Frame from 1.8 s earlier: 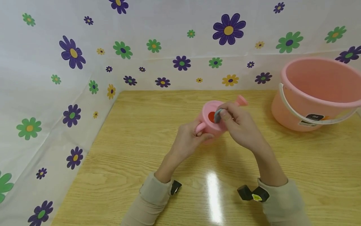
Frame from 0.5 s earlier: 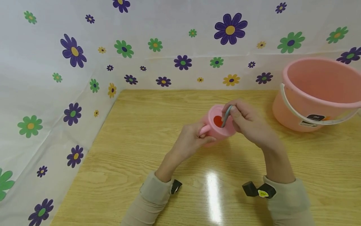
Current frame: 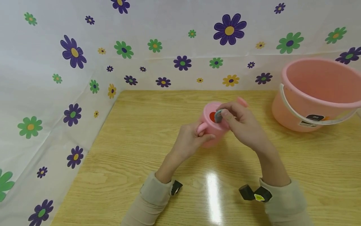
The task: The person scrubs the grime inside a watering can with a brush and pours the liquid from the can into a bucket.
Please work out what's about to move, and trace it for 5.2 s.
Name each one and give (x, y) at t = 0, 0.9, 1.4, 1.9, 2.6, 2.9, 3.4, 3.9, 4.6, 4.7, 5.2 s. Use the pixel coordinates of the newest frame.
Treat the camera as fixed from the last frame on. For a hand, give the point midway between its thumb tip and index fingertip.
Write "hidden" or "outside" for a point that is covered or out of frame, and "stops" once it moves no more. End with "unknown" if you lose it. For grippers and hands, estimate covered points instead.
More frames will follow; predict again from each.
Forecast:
small blue-grey brush: (218, 116) (226, 111) (224, 112) (224, 113) (222, 112) (224, 113) (224, 116) (222, 116) stops
right hand: (211, 113) (215, 104) (214, 104) (213, 105) (212, 107) (213, 107) (211, 110) (205, 115) (215, 108) stops

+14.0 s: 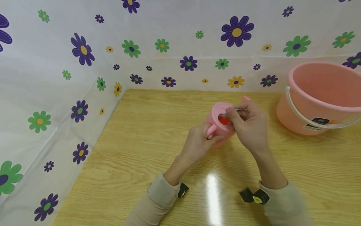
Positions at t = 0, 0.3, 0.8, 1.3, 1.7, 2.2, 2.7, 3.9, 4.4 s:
right hand: (221, 110) (225, 109) (222, 112) (221, 113) (217, 113) (224, 110) (235, 114) (228, 111) (230, 111)

